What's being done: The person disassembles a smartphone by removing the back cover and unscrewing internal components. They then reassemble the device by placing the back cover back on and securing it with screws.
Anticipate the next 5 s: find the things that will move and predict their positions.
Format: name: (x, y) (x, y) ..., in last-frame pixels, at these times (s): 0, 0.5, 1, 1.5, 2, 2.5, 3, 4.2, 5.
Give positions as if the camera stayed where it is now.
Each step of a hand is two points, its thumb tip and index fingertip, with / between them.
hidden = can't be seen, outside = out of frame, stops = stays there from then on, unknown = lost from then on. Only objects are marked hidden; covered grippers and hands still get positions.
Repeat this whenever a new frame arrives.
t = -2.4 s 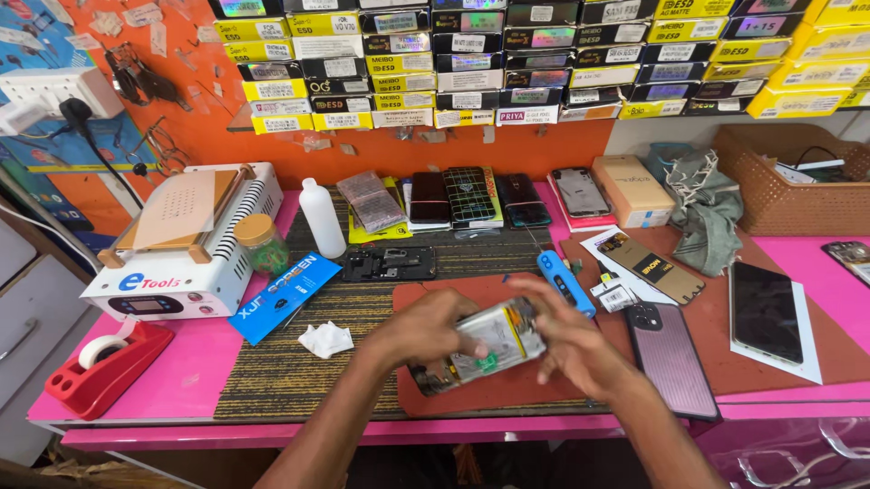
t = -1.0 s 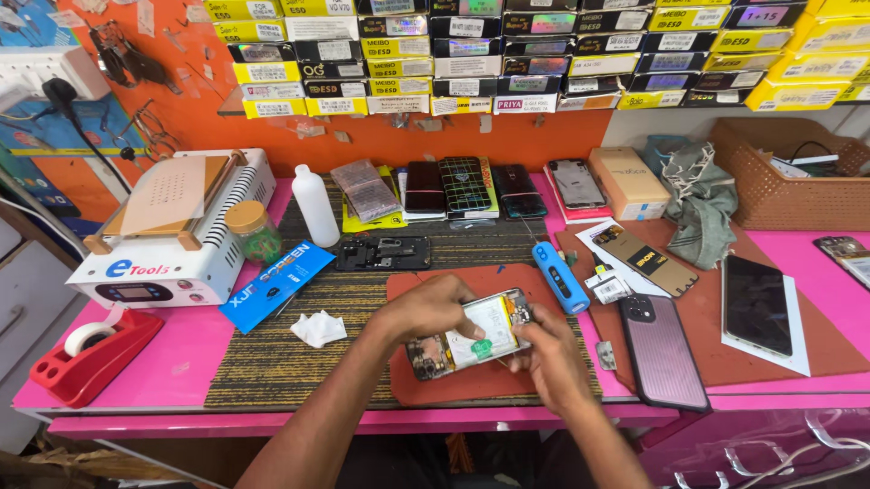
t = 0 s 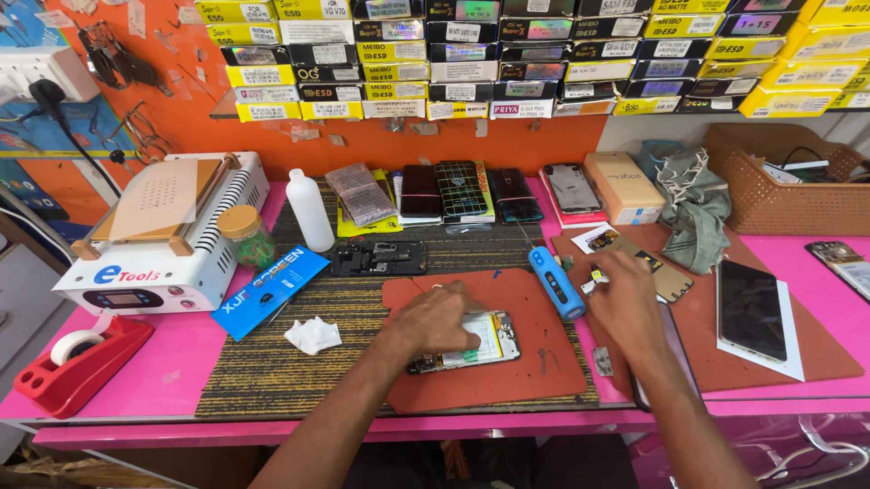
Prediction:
phone in purple case: (658, 361) (658, 361) (658, 361) (658, 361) (658, 361) (655, 351) (631, 350) hidden hidden
left hand: (467, 346)/(484, 312) (395, 262)/(402, 258) (415, 265)/(416, 264) (421, 338)/(423, 339) (419, 347)/(420, 343) (409, 362)/(406, 363) (413, 364)/(411, 363) (421, 351)/(420, 349) (426, 346)/(426, 348)
right hand: (601, 284)/(587, 268) (588, 297)/(568, 283) (572, 290)/(570, 277) (568, 287)/(567, 273) (541, 291)/(546, 274) (633, 398)/(687, 354) (610, 384)/(653, 344) (672, 308)/(674, 283) (438, 341)/(432, 336)

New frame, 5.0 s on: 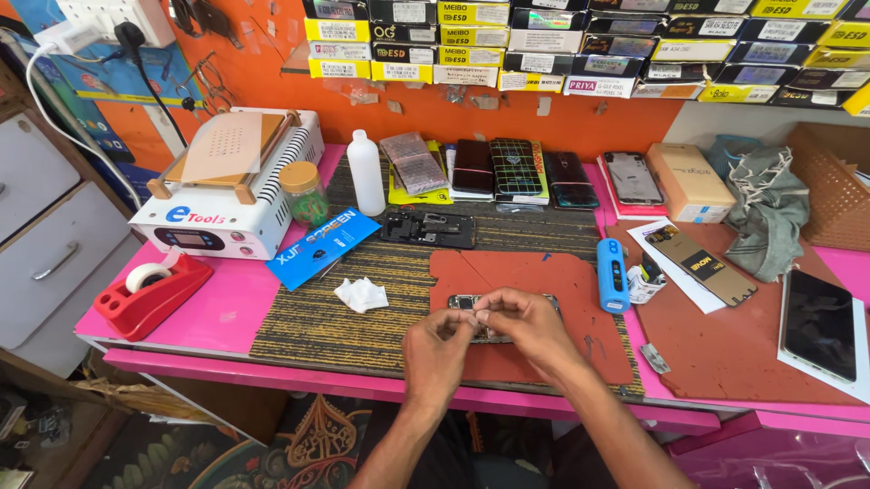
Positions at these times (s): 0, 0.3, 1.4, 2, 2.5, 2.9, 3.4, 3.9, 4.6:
left hand: (472, 318)/(470, 320) (455, 352)/(459, 337) (454, 352)/(455, 335) (450, 349)/(451, 335) (451, 348)/(452, 335) (469, 357)/(473, 341) (476, 356)/(479, 341) (440, 266)/(438, 251) (443, 233)/(437, 229)
right hand: (483, 315)/(477, 310) (478, 325)/(474, 317) (474, 321)/(468, 315) (478, 322)/(469, 319) (481, 321)/(476, 317) (520, 292)/(525, 286) (561, 314)/(566, 310) stops

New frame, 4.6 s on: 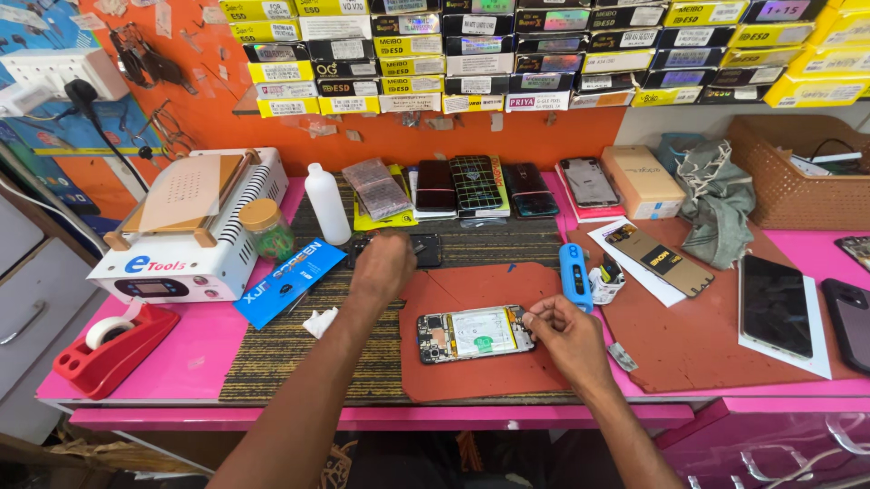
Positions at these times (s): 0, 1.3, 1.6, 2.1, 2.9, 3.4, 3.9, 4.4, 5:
small black and silver speaker module: hidden (521, 316) (520, 318) (503, 319) (435, 291) (438, 300) stops
left hand: (406, 254)/(400, 251) (518, 326)/(514, 313) (507, 323)/(508, 313) (483, 314)/(489, 304) (420, 293)/(425, 288) (420, 298)/(423, 292) (417, 305)/(429, 296) stops
right hand: (525, 318)/(529, 315) (532, 315)/(526, 307) (537, 313)/(523, 313) (511, 318)/(503, 316) (433, 248)/(434, 250) (442, 253)/(435, 250) (432, 260)/(437, 254) (416, 252)/(430, 246) (441, 248)/(445, 249)

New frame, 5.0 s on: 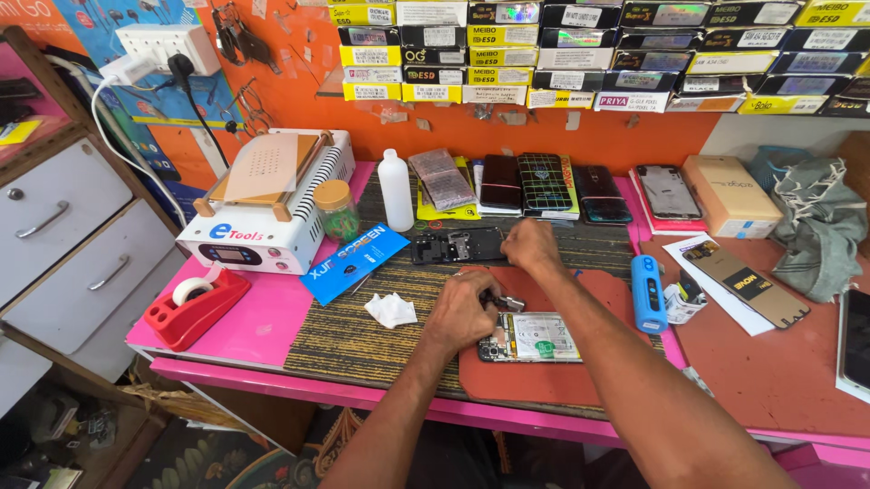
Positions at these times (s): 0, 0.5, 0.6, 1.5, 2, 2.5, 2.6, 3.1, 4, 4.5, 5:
black phone back frame: (458, 246) (510, 274) (511, 278) (518, 279) stops
small black and silver speaker module: (507, 302) (510, 298) (511, 299) (594, 316) (617, 328) (592, 336) (589, 335) (610, 325) (610, 332) (599, 331) (595, 328)
left hand: (485, 306)/(494, 296) (498, 308)/(498, 294) (499, 309)/(499, 295) (515, 312)/(509, 293) (544, 373)/(538, 302) (545, 378)/(539, 301) (546, 378)/(539, 301) (551, 376)/(544, 304) (598, 366)/(583, 320) (590, 379)/(582, 315) (574, 381)/(566, 302)
right hand: (506, 247)/(510, 248) (558, 282)/(560, 280) (560, 287)/(563, 284) (616, 324)/(619, 327) (614, 340)/(619, 299) (594, 343)/(589, 314) (593, 342)/(590, 312) (614, 335)/(615, 304) (612, 339)/(614, 306) (602, 337)/(604, 304) (596, 332)/(598, 300)

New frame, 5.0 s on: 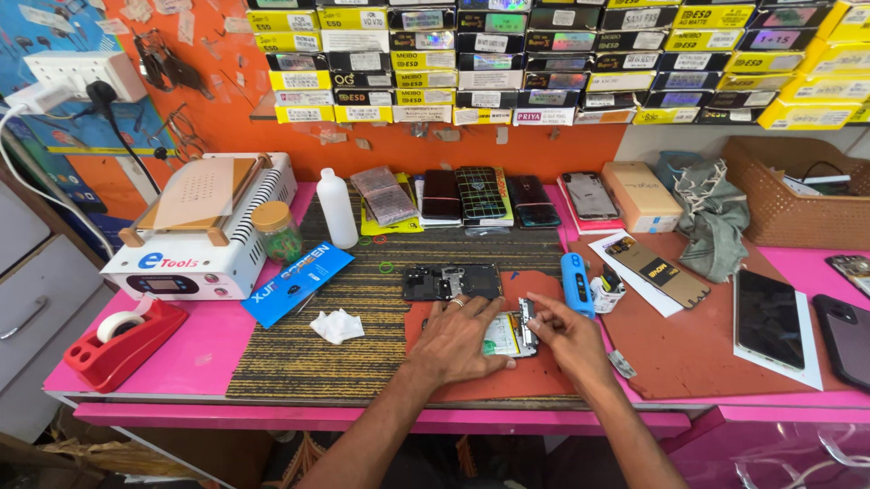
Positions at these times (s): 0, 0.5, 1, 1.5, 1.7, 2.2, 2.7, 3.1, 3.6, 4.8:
blue XJF screen packet: (299, 284) (293, 285) (295, 280) (280, 248) (303, 262) (294, 301) stops
blue rotary tool: (576, 285) (576, 285) (576, 285) (576, 285) (576, 285) (576, 285) (576, 285) (576, 285) (576, 285) (593, 271)
left hand: (510, 372)/(498, 299) (350, 304)/(324, 255) (288, 306)/(273, 288) (257, 271)/(250, 263) (284, 295)/(276, 281) (458, 335)/(438, 292) (519, 371)/(504, 314) (520, 371)/(500, 315) (522, 372)/(495, 316) (523, 373)/(512, 316)
right hand: (529, 325)/(528, 296) (528, 327)/(527, 298) (529, 326)/(528, 298) (529, 326)/(529, 297) (528, 324)/(528, 294) (523, 332)/(520, 306) (521, 338)/(520, 313) (524, 333)/(522, 306) (527, 331)/(522, 308) (604, 270)/(603, 271)

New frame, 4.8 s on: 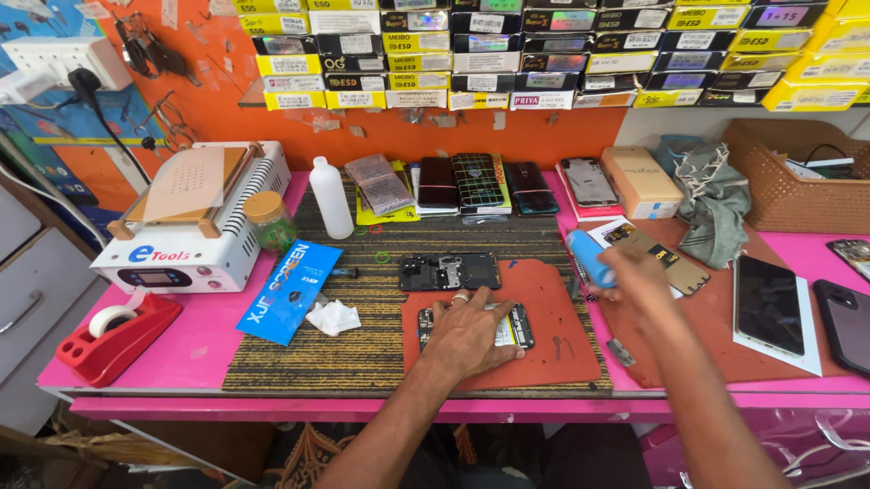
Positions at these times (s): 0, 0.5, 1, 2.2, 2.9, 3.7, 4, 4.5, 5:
blue rotary tool: (591, 258) (648, 266) (727, 259) (719, 281) stops
silver precision screwdriver: hidden (573, 277) (573, 277) (578, 262) (583, 268) (565, 267) (555, 274) stops
left hand: (521, 362)/(510, 305) (518, 365)/(499, 304) (517, 366)/(498, 303) (488, 325)/(482, 307) (458, 271)/(462, 270) (508, 285)/(498, 279) (513, 302)/(509, 297) stops
right hand: (603, 257)/(601, 258) (651, 283)/(659, 256) (734, 273)/(749, 261) (582, 284)/(585, 269) (575, 272)/(580, 261) (555, 269)/(597, 234) (548, 273)/(590, 242) stops

